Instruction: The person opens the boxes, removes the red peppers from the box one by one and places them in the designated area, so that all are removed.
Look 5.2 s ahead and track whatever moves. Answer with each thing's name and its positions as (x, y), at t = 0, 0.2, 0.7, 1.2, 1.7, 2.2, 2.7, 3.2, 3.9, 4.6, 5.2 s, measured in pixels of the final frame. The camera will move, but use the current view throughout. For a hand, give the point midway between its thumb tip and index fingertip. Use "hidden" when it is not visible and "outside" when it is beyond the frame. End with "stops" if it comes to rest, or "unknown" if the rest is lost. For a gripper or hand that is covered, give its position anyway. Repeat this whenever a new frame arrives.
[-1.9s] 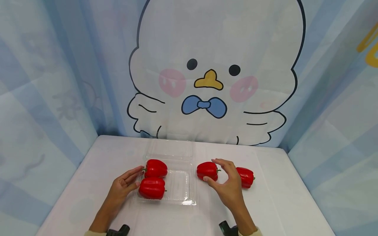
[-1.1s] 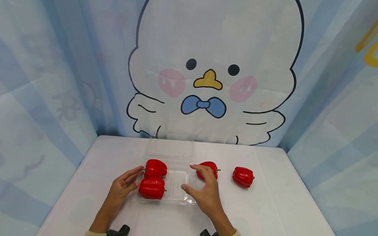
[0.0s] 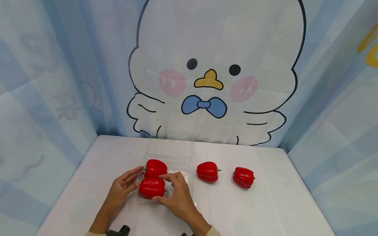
red bell pepper: (152, 188) (152, 188) (152, 188) (153, 187) (154, 185) (161, 184) (165, 185) (168, 187) (176, 186) (189, 183) (199, 182)
right hand: (157, 185) (156, 186) (153, 185) (153, 184) (155, 182) (162, 180) (167, 181) (170, 183) (177, 182) (192, 179) (202, 178)

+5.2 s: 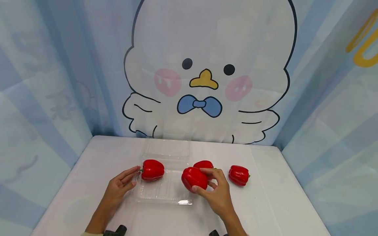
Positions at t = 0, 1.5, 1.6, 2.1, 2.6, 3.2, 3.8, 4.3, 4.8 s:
red bell pepper: (194, 180) (207, 187) (206, 188) (210, 186) stops
right hand: (198, 176) (209, 185) (208, 185) (210, 179) (201, 172) (189, 171) (174, 174) (162, 172) (157, 169)

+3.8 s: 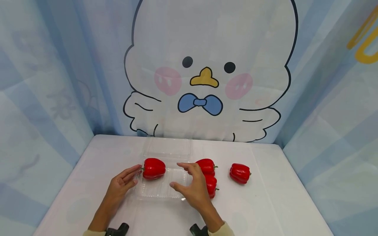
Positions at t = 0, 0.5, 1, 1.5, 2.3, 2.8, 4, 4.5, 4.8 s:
red bell pepper: (154, 168) (154, 168) (154, 168) (154, 168) (153, 166) (155, 166) (172, 162) (181, 163) (186, 165)
right hand: (175, 172) (163, 170) (158, 168) (154, 166) (151, 165) (153, 165) (171, 161) (180, 162) (185, 163)

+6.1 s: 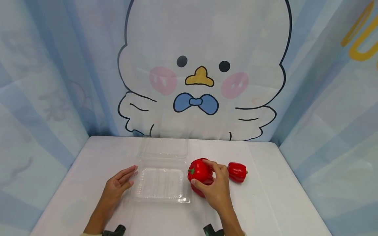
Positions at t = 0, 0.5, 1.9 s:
red bell pepper: (200, 172) (208, 173) (232, 183)
right hand: (200, 170) (208, 170) (231, 179)

